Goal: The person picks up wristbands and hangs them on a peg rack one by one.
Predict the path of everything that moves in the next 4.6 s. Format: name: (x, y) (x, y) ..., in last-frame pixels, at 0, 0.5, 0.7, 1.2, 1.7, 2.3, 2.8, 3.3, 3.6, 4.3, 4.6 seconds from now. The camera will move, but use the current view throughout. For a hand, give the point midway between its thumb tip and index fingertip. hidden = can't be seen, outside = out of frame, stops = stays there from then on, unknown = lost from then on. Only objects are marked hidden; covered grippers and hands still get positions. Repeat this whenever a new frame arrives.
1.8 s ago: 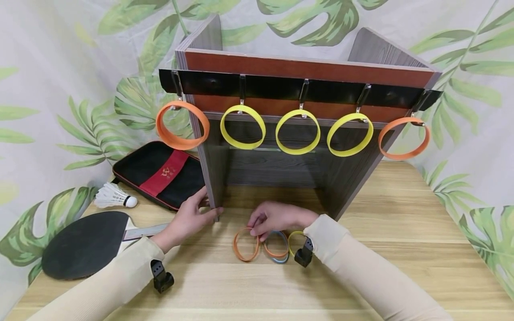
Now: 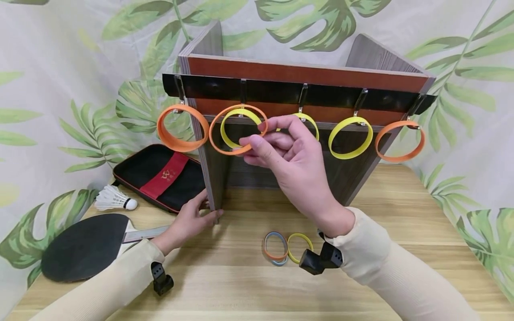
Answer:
orange wristband: (275, 246) (275, 246) (275, 246) (275, 246) (275, 246) (275, 246) (275, 246) (275, 244) (274, 242) (277, 240) (266, 229)
right hand: (248, 138) (246, 140) (246, 143) (247, 151) (246, 184) (265, 219) (267, 232) (267, 230) (268, 226) (271, 226) (265, 218)

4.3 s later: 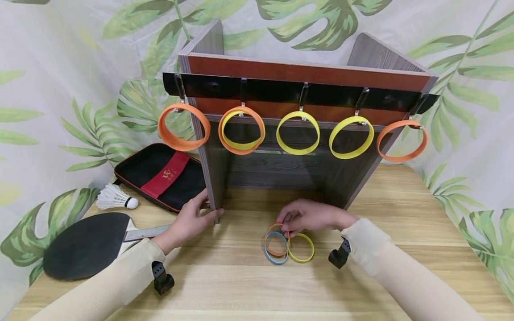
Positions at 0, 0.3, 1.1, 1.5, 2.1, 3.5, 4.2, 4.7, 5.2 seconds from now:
orange wristband: (277, 240) (267, 229) (283, 159) (297, 128) (293, 134) stops
right hand: (271, 226) (266, 218) (291, 155) (302, 136) (296, 144) (265, 221) (261, 233) (263, 227) (267, 230)

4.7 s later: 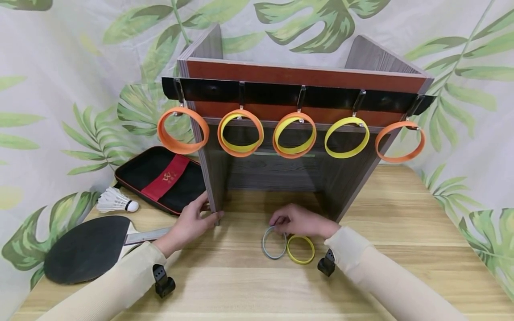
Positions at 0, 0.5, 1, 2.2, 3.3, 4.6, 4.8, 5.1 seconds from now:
blue wristband: (275, 243) (276, 244) (278, 243) (346, 134) (343, 136) (350, 137) stops
right hand: (263, 228) (267, 232) (272, 227) (357, 137) (345, 151) (293, 236) stops

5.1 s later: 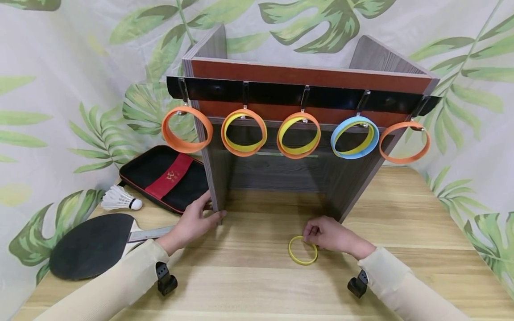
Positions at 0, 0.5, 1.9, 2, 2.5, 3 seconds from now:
yellow wristband: (303, 251) (304, 250) (343, 196) (355, 185) (412, 140) (405, 141)
right hand: (295, 238) (297, 238) (348, 193) (360, 183) (411, 150) (406, 152)

